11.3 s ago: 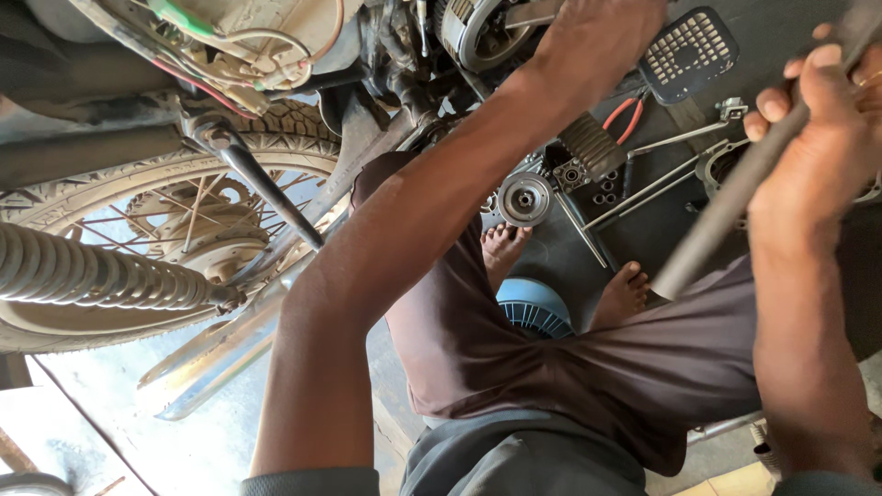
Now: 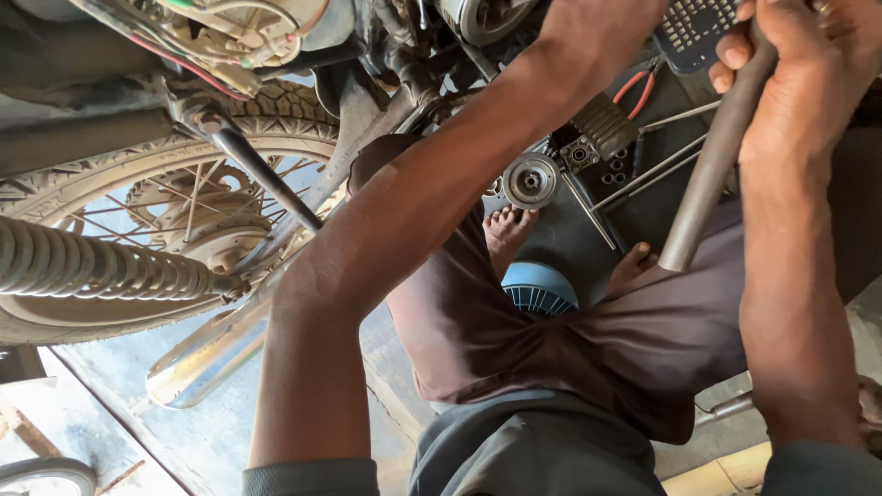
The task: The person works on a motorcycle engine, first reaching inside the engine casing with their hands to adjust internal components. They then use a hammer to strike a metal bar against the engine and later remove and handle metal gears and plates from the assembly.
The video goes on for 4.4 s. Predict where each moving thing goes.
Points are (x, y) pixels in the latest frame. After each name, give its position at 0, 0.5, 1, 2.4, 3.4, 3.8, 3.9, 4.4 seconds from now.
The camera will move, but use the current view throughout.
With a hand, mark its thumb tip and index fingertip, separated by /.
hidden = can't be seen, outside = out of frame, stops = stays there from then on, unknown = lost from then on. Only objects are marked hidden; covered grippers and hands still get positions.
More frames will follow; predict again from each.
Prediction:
red-headed hammer with metal handle: (735, 117) (806, 171) (744, 236) (619, 241) (696, 124) (693, 115) (691, 111) (687, 99)
right hand: (764, 2)/(775, 26) (857, 70)/(861, 90) (730, 176)/(720, 182) (638, 218)/(635, 218) (711, 90)/(715, 90) unknown

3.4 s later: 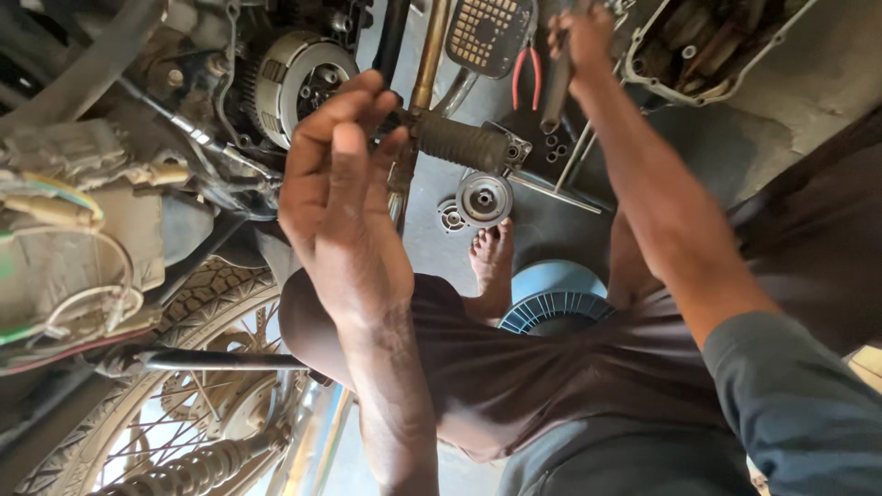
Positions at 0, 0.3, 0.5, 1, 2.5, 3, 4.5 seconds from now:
red-headed hammer with metal handle: (564, 58) (559, 50) (556, 46) (549, 35) (530, 9) stops
left hand: (347, 138)/(361, 110) (341, 128)/(358, 106) (341, 124)/(359, 103) (349, 123)/(371, 107) (239, 138)/(229, 106) (250, 137)/(224, 111) (261, 134)/(228, 111)

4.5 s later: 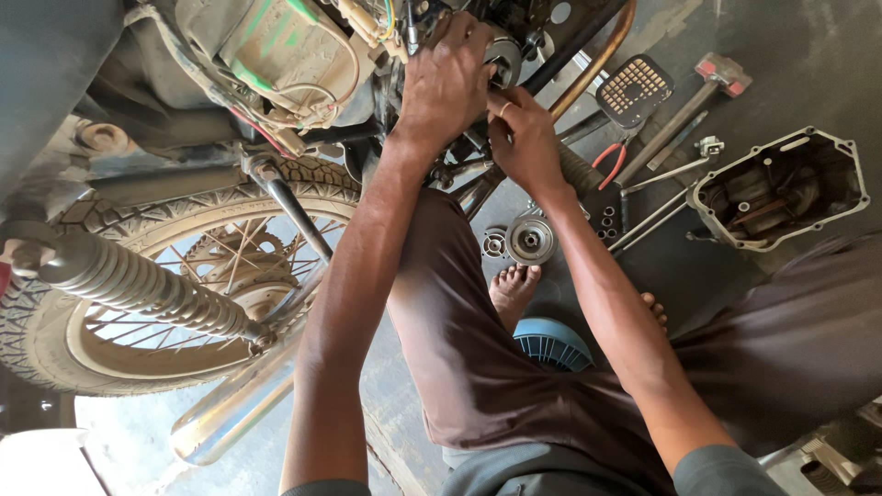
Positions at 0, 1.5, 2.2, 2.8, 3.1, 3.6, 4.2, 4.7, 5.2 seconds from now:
left hand: (489, 71)/(487, 40) (490, 67)/(490, 33) (480, 77)/(495, 51) (487, 70)/(499, 52) (485, 73)/(494, 60) (491, 76)/(491, 70) stops
right hand: (499, 116)/(485, 91) (505, 106)/(498, 84) (500, 89)/(511, 81) (510, 86)/(515, 78) (487, 105)/(496, 93) (492, 108)/(502, 97) (491, 109)/(500, 97) (491, 110)/(503, 99) (488, 104)/(499, 92)

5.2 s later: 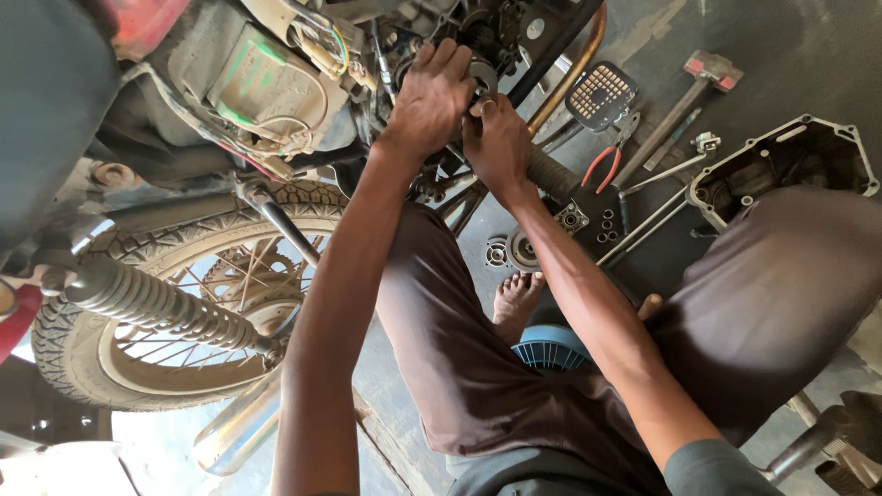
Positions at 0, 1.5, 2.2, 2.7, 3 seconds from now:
small metal clutch nut: hidden (475, 95) (480, 96) (482, 112) (479, 115)
left hand: (463, 100)/(464, 91) (455, 84)/(452, 56) (457, 92)/(449, 30) (463, 90)/(448, 40) (460, 89)/(452, 51)
right hand: (467, 120)/(476, 109) (470, 108)/(480, 115) (482, 110)/(488, 103) stops

